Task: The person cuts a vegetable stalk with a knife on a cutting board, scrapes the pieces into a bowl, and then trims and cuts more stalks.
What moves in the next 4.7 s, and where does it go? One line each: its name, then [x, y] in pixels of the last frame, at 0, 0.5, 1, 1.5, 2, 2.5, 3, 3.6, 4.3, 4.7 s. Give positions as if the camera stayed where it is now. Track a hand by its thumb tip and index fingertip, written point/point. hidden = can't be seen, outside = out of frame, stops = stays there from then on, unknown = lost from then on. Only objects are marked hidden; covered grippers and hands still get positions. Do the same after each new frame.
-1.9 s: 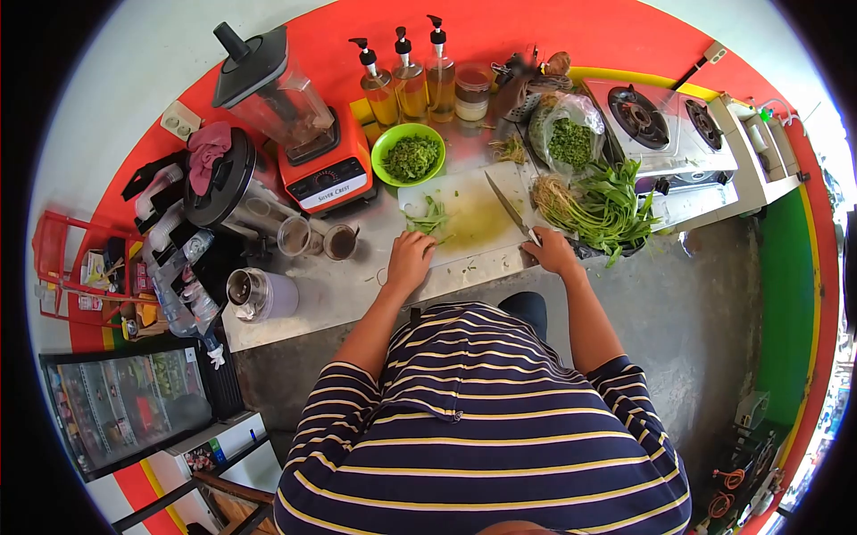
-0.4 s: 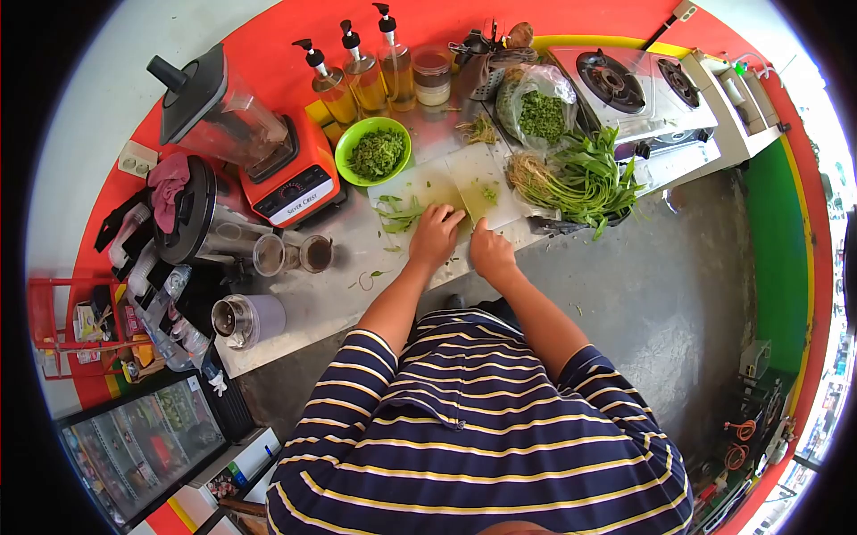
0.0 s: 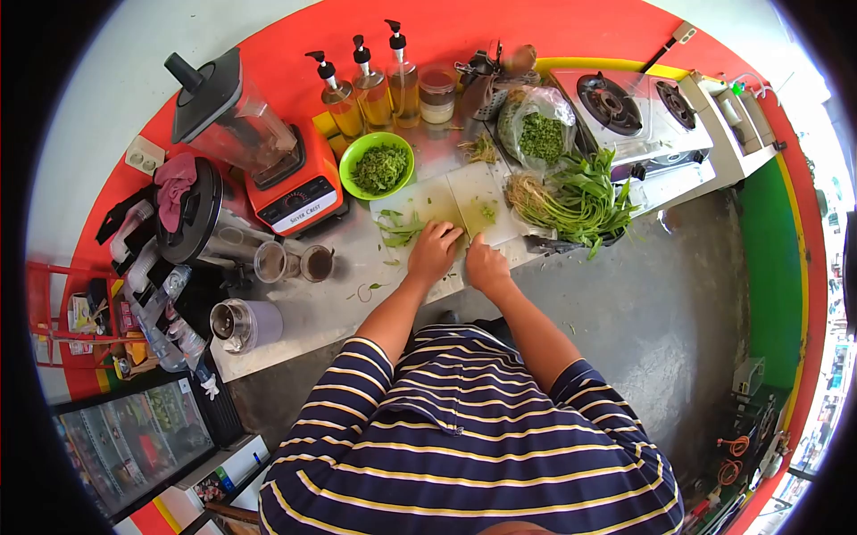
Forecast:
kitchen knife: [461, 214] [460, 213] [459, 219] [457, 221] [453, 214] [453, 220] [451, 215] [449, 219] [448, 226] [448, 230]
left hand: [453, 236]/[460, 226] [453, 237]/[457, 228] [452, 236]/[454, 227] [451, 235]/[453, 227] [450, 235]/[453, 229] [452, 235]/[452, 230] [450, 236]/[451, 228] [446, 239]/[444, 234] stops
right hand: [473, 250]/[481, 243] [468, 246]/[479, 240] [473, 261]/[479, 251] [470, 260]/[475, 251] [467, 253]/[474, 244] [467, 258]/[475, 252] [467, 250]/[473, 242] [463, 262]/[470, 254] stops

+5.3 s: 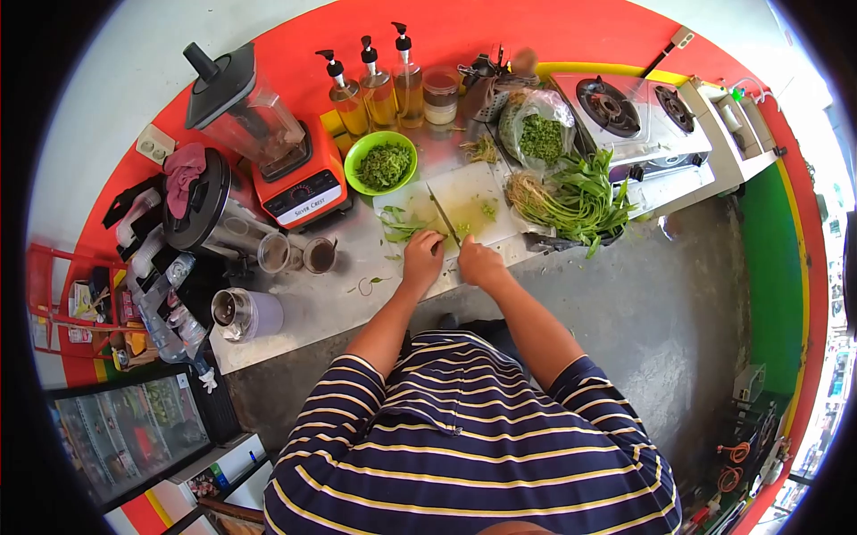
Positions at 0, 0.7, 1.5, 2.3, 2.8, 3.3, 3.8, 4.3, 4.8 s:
leafy green vegetable stalks: [426, 235] [433, 239] [425, 238] [431, 231] [430, 232] [431, 230] [431, 231] [430, 231] [407, 227]
left hand: [441, 240]/[441, 235] [441, 237]/[440, 230] [439, 238]/[436, 232] [449, 236]/[449, 224] [449, 236]/[447, 223] [448, 236]/[446, 221] [446, 235]/[442, 222] [446, 234]/[442, 224] [413, 240]/[415, 232]

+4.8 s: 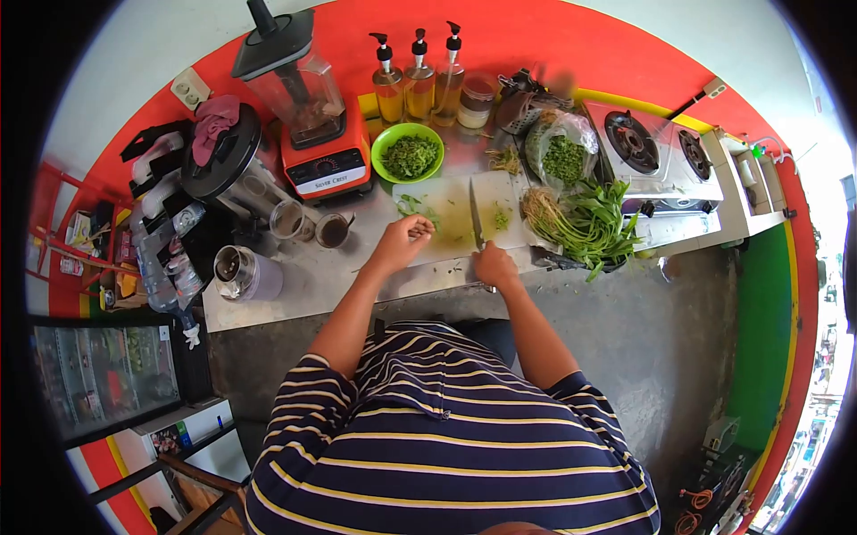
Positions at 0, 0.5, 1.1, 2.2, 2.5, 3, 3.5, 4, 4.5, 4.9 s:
kitchen knife: [477, 219] [482, 232] [504, 222] [483, 229] [476, 228] [472, 219] [471, 219] [468, 224] stops
leafy green vegetable stalks: [423, 219] [422, 218] [428, 207] [462, 237] [462, 233] [460, 232] [460, 235] [461, 233] [459, 240] [458, 239]
left hand: [427, 233]/[430, 225] [393, 271]/[395, 265] [447, 218]/[447, 207] [466, 238]/[462, 236] stops
right hand: [477, 252]/[488, 249] [487, 262]/[497, 256] [518, 259]/[524, 248] [498, 258]/[507, 249] [497, 259]/[501, 251] [497, 264]/[496, 234] [492, 260]/[496, 238] [487, 269]/[492, 249] [477, 268]/[484, 251] [476, 275]/[486, 256]

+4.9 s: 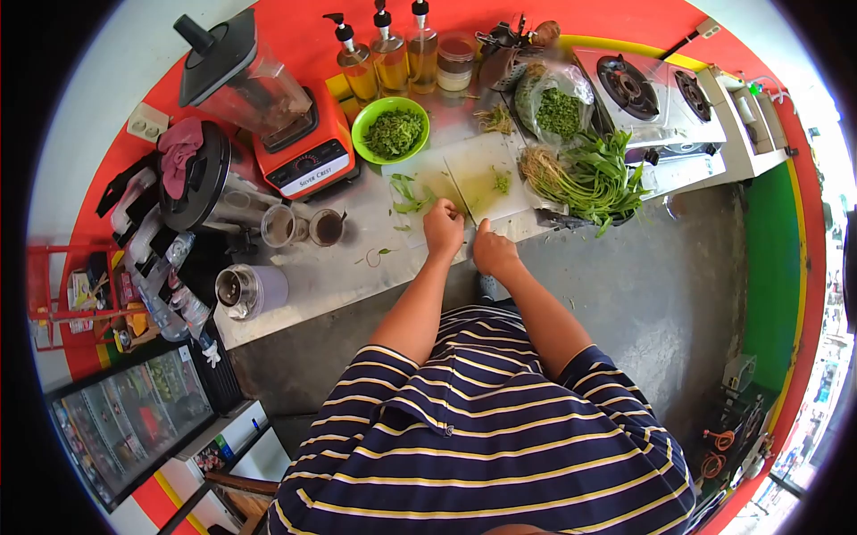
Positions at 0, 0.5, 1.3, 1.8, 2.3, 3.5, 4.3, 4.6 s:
kitchen knife: [463, 199] [461, 200] [454, 198] [452, 199] [454, 202] [472, 193] [470, 182] [471, 183]
leafy green vegetable stalks: [458, 213] [455, 217] [455, 218] [454, 221] [453, 220] [439, 209] [470, 200] [470, 201]
right hand: [482, 247]/[490, 225] [480, 248]/[486, 229] [478, 242]/[483, 226] [479, 239]/[481, 221] [483, 248]/[486, 224] [495, 237]/[498, 215] [487, 220]/[492, 211] [491, 220]/[493, 208]

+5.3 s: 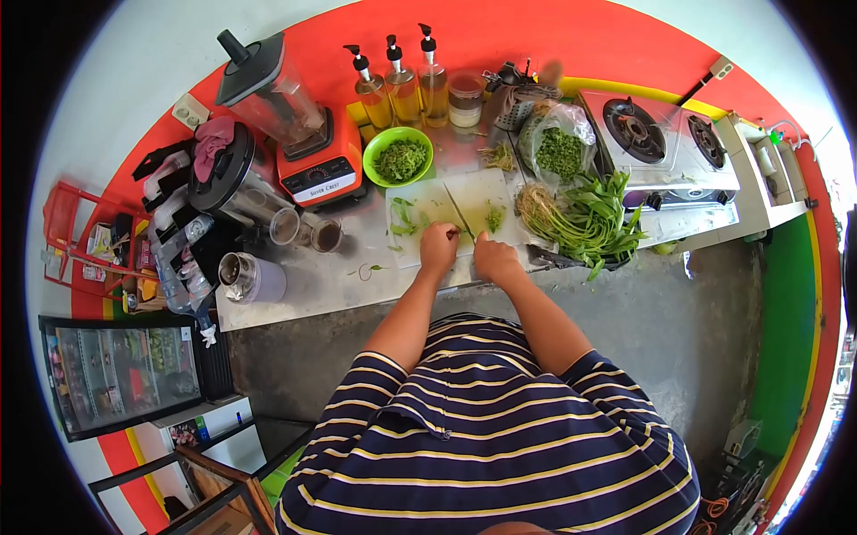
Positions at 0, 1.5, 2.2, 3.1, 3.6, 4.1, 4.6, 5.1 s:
kitchen knife: [462, 217] [457, 225] [453, 221] [459, 237] [482, 245] [493, 235] [469, 232] [463, 228]
leafy green vegetable stalks: [458, 231] [457, 233] [455, 235] [414, 229] [454, 242] [447, 241] stops
left hand: [457, 232]/[458, 229] [455, 236]/[455, 232] [451, 237]/[453, 236] [415, 247]/[422, 225] [457, 256]/[459, 235] [450, 243]/[441, 231] [432, 248]/[424, 236] [436, 248]/[422, 234]
right hand: [483, 258]/[487, 242] [476, 266]/[483, 251] [478, 271]/[481, 248] [483, 274]/[483, 261] [505, 282]/[508, 267] [512, 273]/[517, 260] [493, 280]/[497, 263] [495, 277]/[492, 254]

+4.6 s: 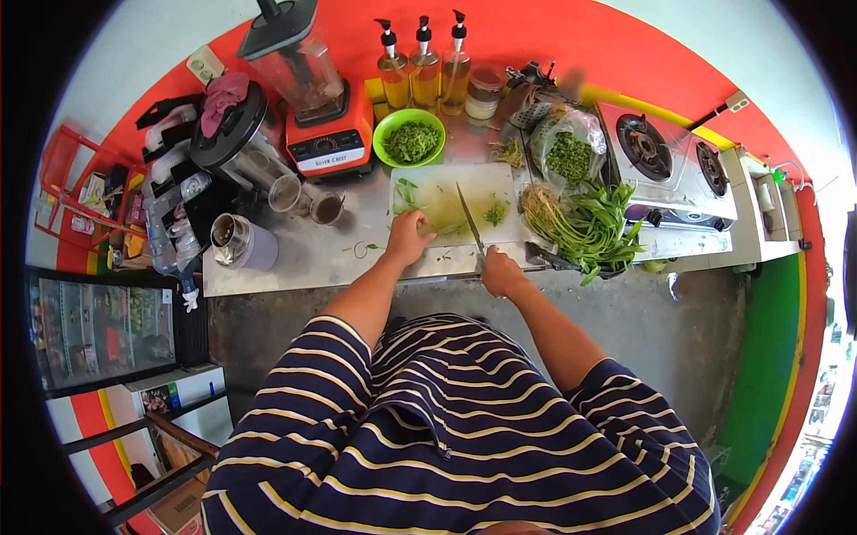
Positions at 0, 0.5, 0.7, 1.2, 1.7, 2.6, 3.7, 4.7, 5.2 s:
kitchen knife: [471, 222] [467, 217] [465, 217] [461, 213] [458, 213] [455, 224] [450, 225] stops
right hand: [490, 273]/[495, 256] [493, 269]/[492, 247] [490, 275]/[494, 237] [484, 269]/[491, 230] [480, 275]/[488, 232] [467, 286]/[481, 245] [467, 283]/[477, 251] [460, 281]/[469, 250] [458, 280]/[467, 246]

